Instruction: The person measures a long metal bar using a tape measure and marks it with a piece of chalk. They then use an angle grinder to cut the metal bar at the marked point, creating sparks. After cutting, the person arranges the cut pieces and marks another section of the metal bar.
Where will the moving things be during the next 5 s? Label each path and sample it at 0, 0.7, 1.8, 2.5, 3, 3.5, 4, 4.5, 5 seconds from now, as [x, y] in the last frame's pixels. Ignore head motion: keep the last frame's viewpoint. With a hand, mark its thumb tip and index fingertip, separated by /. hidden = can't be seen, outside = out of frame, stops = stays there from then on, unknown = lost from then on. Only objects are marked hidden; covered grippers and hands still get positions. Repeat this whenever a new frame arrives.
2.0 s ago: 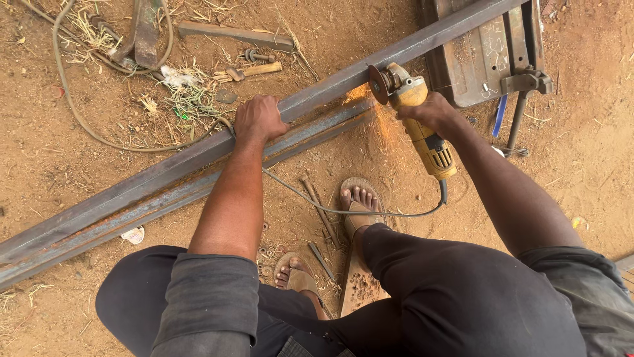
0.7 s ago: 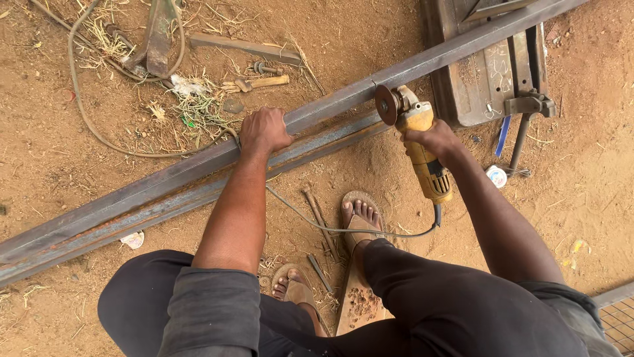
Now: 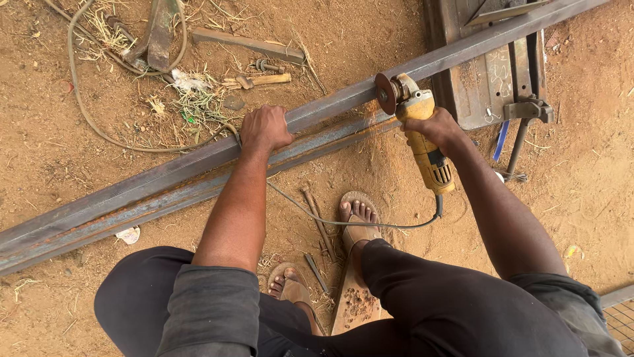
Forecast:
yellow angle grinder: [422, 132] [420, 124] [421, 122] [421, 121] [421, 121] [420, 115] [414, 116] [413, 117] [421, 118]
medium-length grey angle iron bar: [178, 171] [178, 172] [183, 169] [183, 169] [184, 170] [224, 155] [230, 147] [208, 160] [181, 169]
right hand: [406, 130]/[410, 129] [405, 121]/[409, 120] [405, 119]/[409, 121] [405, 117]/[410, 120] [405, 117]/[409, 120] [399, 113]/[404, 108] [396, 103]/[398, 114] [392, 113]/[397, 111] [400, 114]/[408, 117]

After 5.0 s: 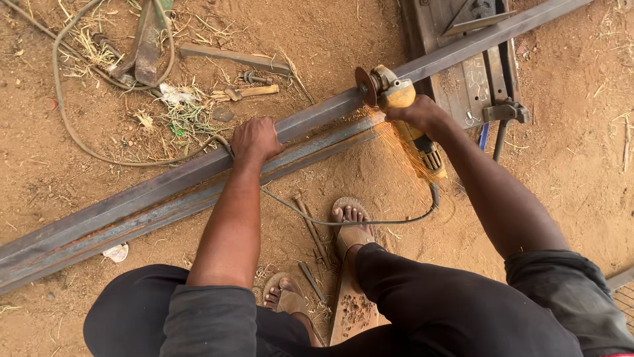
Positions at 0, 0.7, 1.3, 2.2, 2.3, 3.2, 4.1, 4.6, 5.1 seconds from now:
yellow angle grinder: [408, 123] [413, 128] [409, 124] [409, 124] [407, 123] [410, 116] [412, 136] [413, 143] [422, 143]
right hand: [389, 119]/[396, 122] [395, 125]/[400, 129] [391, 120]/[398, 124] [388, 120]/[394, 121] [390, 118]/[395, 123] [387, 107]/[392, 112] [391, 129]/[398, 132] [398, 139]/[401, 143] [406, 138]/[407, 136]

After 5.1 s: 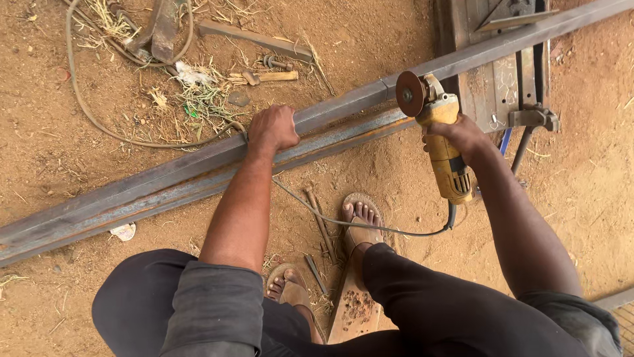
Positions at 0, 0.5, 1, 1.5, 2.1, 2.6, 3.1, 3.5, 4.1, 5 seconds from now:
yellow angle grinder: [442, 138] [431, 142] [430, 142] [430, 144] [430, 133] [432, 121] [431, 127] [430, 122] stops
right hand: [426, 132]/[427, 129] [417, 138]/[420, 132] [416, 139]/[419, 132] [415, 142]/[424, 136] [416, 127]/[419, 123] [416, 114]/[417, 115] [411, 120]/[429, 110] [411, 114]/[425, 108] [412, 111]/[421, 111] [408, 110]/[423, 104]

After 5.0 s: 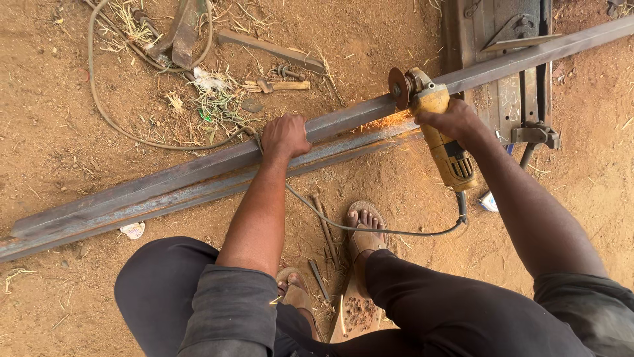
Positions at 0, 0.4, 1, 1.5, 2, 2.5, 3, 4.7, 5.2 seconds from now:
yellow angle grinder: [439, 129] [440, 129] [439, 128] [438, 126] [453, 173] [463, 175] [421, 179] hidden [258, 101]
medium-length grey angle iron bar: [205, 167] [206, 165] [202, 166] [195, 163] [196, 163] [204, 152] stops
left hand: [299, 144]/[298, 136] [299, 145]/[297, 137] [296, 142]/[293, 136] [298, 139]/[297, 127] [307, 137]/[294, 117] [428, 236]/[412, 234] [407, 234]/[397, 226] unknown
right hand: [417, 120]/[431, 115] [418, 119]/[434, 121] [417, 117]/[436, 116] [422, 116]/[441, 112] [454, 168]/[442, 157] [474, 171]/[457, 154] [432, 176]/[415, 161] unknown

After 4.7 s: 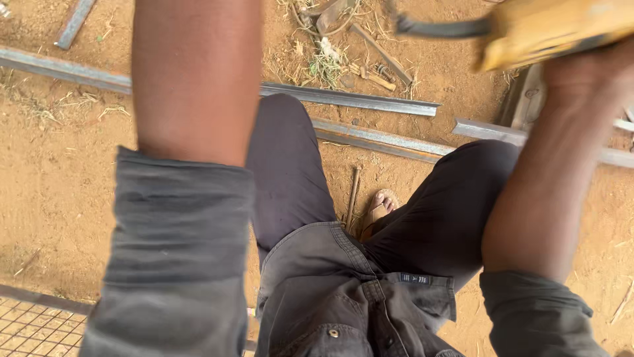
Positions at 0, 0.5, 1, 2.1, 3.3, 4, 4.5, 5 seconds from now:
yellow angle grinder: hidden [476, 32] [409, 3] [230, 70] [243, 61] [370, 29] [405, 49] [401, 47]
short angle iron piece: [381, 54] [381, 54] [381, 54] [360, 40] [351, 40] [440, 227] [453, 289] [447, 246]

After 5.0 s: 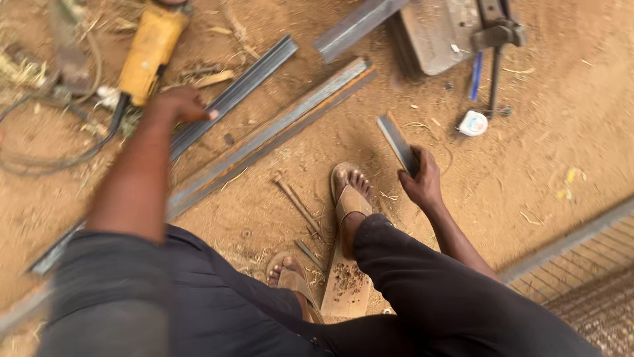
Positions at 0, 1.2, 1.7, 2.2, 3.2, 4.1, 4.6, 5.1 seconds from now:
medium-length grey angle iron bar: [172, 151] [184, 163] [184, 164] [182, 164] [185, 157] [179, 161] [179, 166] [185, 165]
short angle iron piece: [401, 149] [344, 108] [332, 107] [335, 103] [333, 95] stops
small white chalk piece: [455, 48] [455, 48] [455, 48] [455, 48] [455, 48] [465, 44] [317, 117] [307, 114]
left hand: [214, 118]/[198, 109] [229, 123]/[227, 128] [235, 119]/[232, 119] [240, 122]/[235, 129] [240, 114]/[230, 118] [239, 116]/[233, 129] [244, 111]/[235, 114] [304, 114]/[302, 110]
right hand: [401, 171]/[413, 148] [359, 115]/[352, 103] [345, 119]/[342, 108] [349, 112]/[344, 101] [417, 101]/[419, 94] [464, 44]/[460, 43] [317, 122]/[316, 118] [310, 114]/[307, 113]

